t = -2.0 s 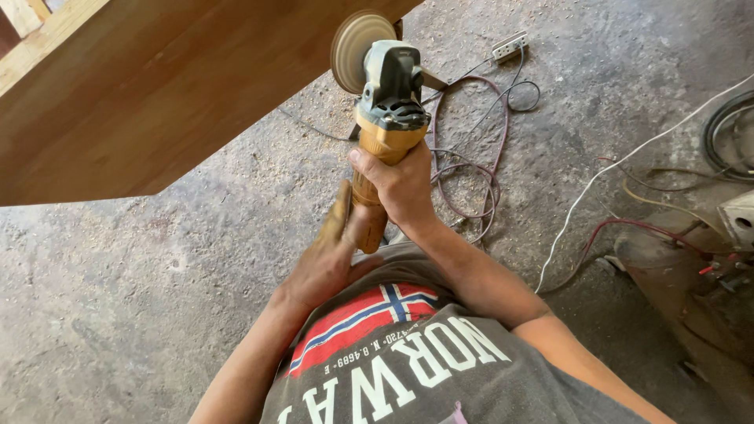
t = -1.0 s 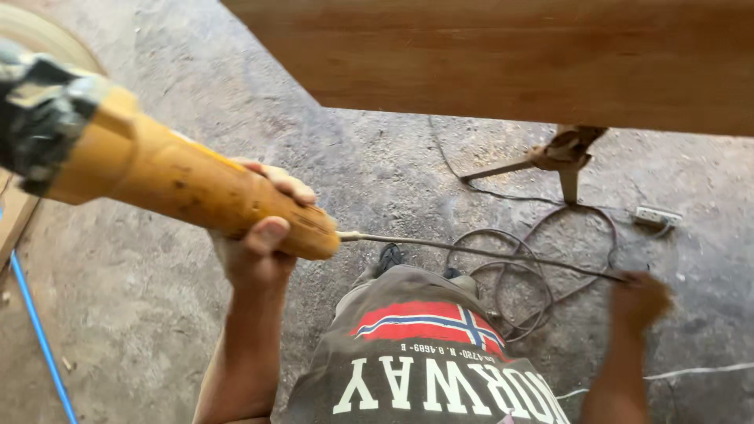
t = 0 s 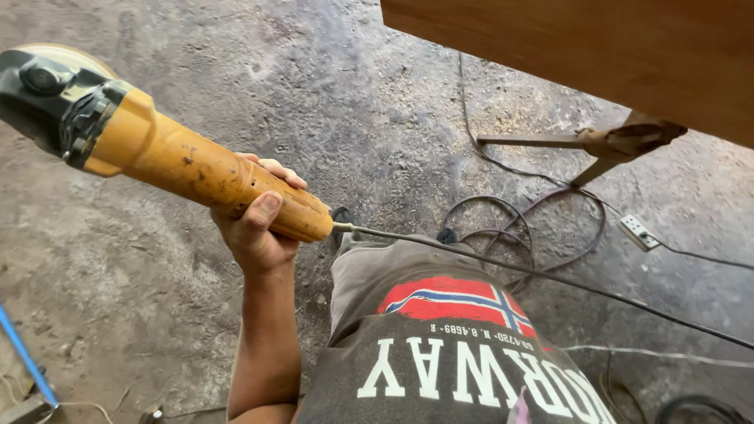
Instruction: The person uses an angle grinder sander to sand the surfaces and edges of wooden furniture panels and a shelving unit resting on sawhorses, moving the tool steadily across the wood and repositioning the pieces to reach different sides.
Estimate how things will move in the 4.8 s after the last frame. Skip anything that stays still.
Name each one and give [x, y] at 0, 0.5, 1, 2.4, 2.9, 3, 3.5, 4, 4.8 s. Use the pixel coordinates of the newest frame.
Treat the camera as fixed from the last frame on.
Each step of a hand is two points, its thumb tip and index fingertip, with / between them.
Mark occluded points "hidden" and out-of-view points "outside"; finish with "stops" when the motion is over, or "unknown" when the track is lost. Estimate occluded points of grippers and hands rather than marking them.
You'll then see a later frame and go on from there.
yellow angle grinder: [147, 144] [111, 132] [74, 178] [381, 67] [452, 97] [464, 98] [495, 62] [511, 37] outside
black grinder power cord: [542, 274] [477, 287] [292, 195] [351, 130] stops
white power strip: [639, 232] [482, 262] [237, 144] [243, 83] [243, 83] [243, 83] [243, 83] [243, 83] hidden
left hand: [272, 194]/[248, 155] [192, 180]/[180, 154] [152, 203]/[138, 181] [354, 134]/[362, 60] [365, 176]/[391, 141] [375, 171]/[399, 161] [418, 117]/[432, 128] [446, 95]/[483, 23] outside
right hand: [722, 320]/[716, 319] [652, 236]/[641, 231] outside [325, 85]/[350, 59] [413, 101]/[439, 79] [424, 98]/[445, 79] [450, 69]/[486, 36] [467, 43]/[500, 19] outside

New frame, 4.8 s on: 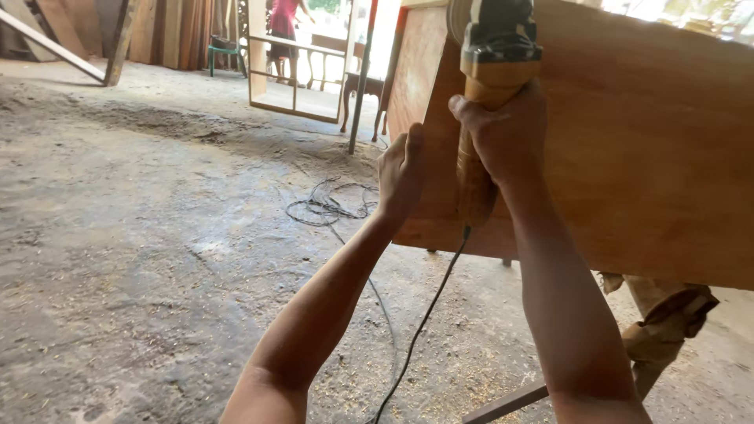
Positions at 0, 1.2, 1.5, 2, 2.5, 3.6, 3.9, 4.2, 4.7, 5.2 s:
yellow angle grinder: [495, 85] [524, 102] [616, 118] [525, 99] [616, 114] [507, 92] [554, 101] [606, 114] [716, 132] [714, 148]
left hand: [412, 128]/[423, 154] [420, 131]/[419, 152] [422, 133]/[415, 154] [418, 131]/[414, 153] [422, 131]/[416, 153] [422, 129]/[412, 159] [418, 131]/[411, 158] [418, 132]/[407, 160] [403, 133]/[395, 156] [378, 130]/[377, 154]
right hand: [460, 103]/[489, 84] [497, 114]/[527, 93] [576, 123]/[599, 105] [489, 112]/[527, 87] [569, 115]/[587, 104] [475, 110]/[498, 91] [513, 115]/[542, 93] [566, 124]/[589, 106] [683, 132]/[701, 124] [670, 149]/[691, 139]

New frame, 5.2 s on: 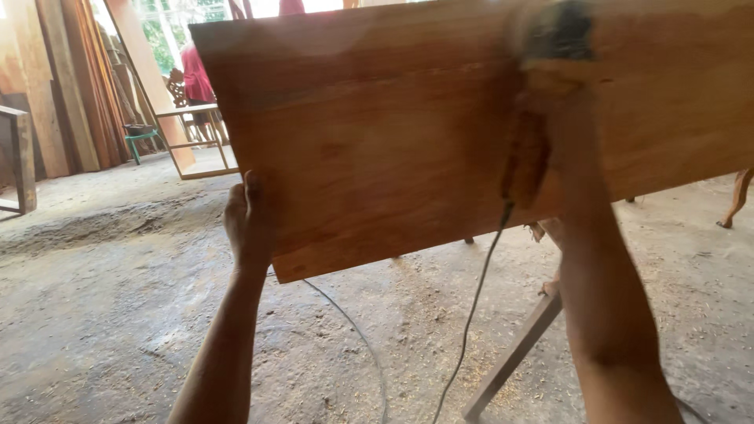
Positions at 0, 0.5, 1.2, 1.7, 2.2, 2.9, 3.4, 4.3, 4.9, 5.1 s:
yellow angle grinder: [545, 85] [562, 81] [484, 96] [573, 89] [499, 85] [596, 66] [636, 152] [536, 274] [549, 284] [598, 282]
left hand: [246, 175]/[264, 195] [242, 184]/[245, 199] [242, 180]/[244, 198] [243, 181]/[242, 199] [249, 180]/[248, 198] [248, 183]/[246, 197] [264, 173]/[230, 161] [265, 76]/[224, 36] [276, 123]/[285, 132] [304, 168]/[295, 161]
right hand: [512, 99]/[527, 84] [525, 90]/[540, 73] [462, 125]/[477, 104] [546, 97]/[562, 80] [476, 110]/[495, 85] [573, 70]/[586, 58] [629, 120]/[645, 111] [505, 285]/[551, 248] [521, 292]/[529, 266] [571, 301]/[578, 271]

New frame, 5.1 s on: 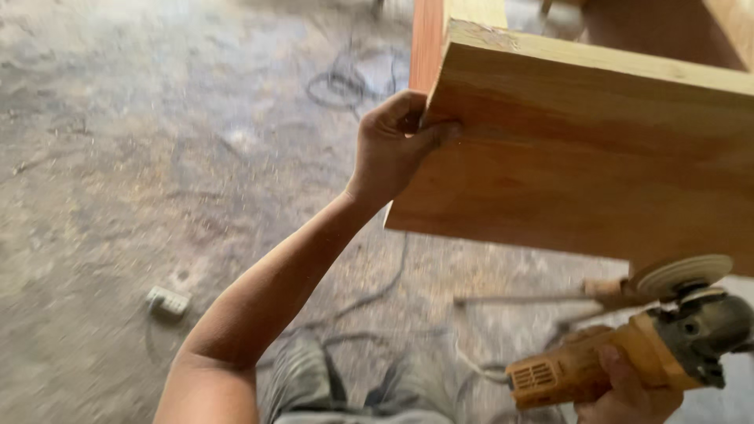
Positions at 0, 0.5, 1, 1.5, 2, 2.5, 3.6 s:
yellow angle grinder: [636, 351] outside outside [535, 386] [502, 388] [243, 238] [81, 152]
left hand: [453, 129]/[446, 113] [405, 196]/[407, 166] [398, 356]/[400, 285] outside outside/[341, 423] [174, 370]/[256, 308] [92, 235]/[129, 220]
right hand: [603, 350]/[628, 329] outside/[739, 411] outside/[698, 396] [514, 394]/[542, 358] [457, 377]/[505, 351] [202, 275]/[299, 228] [434, 126]/[536, 66]

